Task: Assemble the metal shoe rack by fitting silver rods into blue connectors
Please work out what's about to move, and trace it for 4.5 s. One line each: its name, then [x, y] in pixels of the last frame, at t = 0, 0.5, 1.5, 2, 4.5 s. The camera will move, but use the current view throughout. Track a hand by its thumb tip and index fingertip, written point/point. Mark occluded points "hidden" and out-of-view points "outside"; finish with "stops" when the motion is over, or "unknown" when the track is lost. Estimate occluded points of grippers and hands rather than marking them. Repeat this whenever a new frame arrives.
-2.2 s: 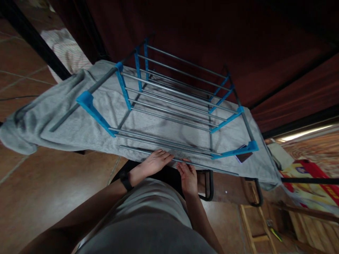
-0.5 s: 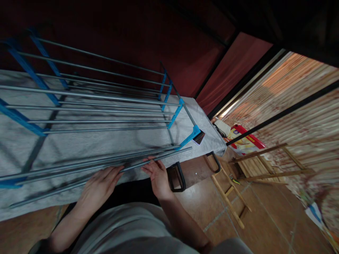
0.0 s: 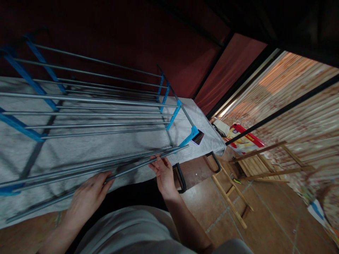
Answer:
long silver metal rod: [130, 169] [142, 162] [155, 151] [150, 155] [111, 173]
left hand: [112, 184]/[112, 177] [116, 182]/[115, 177] [108, 185]/[110, 180] [89, 192]/[89, 188] outside
right hand: [159, 158]/[158, 157] [158, 158]/[159, 157] [166, 145]/[165, 141] [177, 141]/[176, 139] [173, 155]/[174, 154]

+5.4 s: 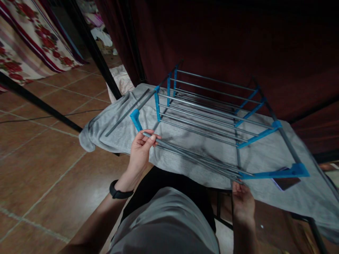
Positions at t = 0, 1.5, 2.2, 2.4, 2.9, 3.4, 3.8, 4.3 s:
long silver metal rod: [186, 157] [237, 177] [277, 182] [275, 166] [182, 154] [181, 159] [183, 162] [188, 163]
left hand: [157, 137]/[154, 133] [173, 155]/[171, 157] [187, 166]/[186, 163] [186, 162]/[189, 161] [180, 155]/[181, 151] [159, 145]/[162, 148] [155, 148]/[156, 149] [155, 152]/[158, 152]
right hand: [240, 185]/[245, 184] [229, 176]/[229, 169] [257, 178]/[260, 168] [246, 172]/[248, 161] [198, 168]/[194, 160] [195, 170]/[190, 163] [212, 175]/[208, 170] [244, 184]/[249, 183]

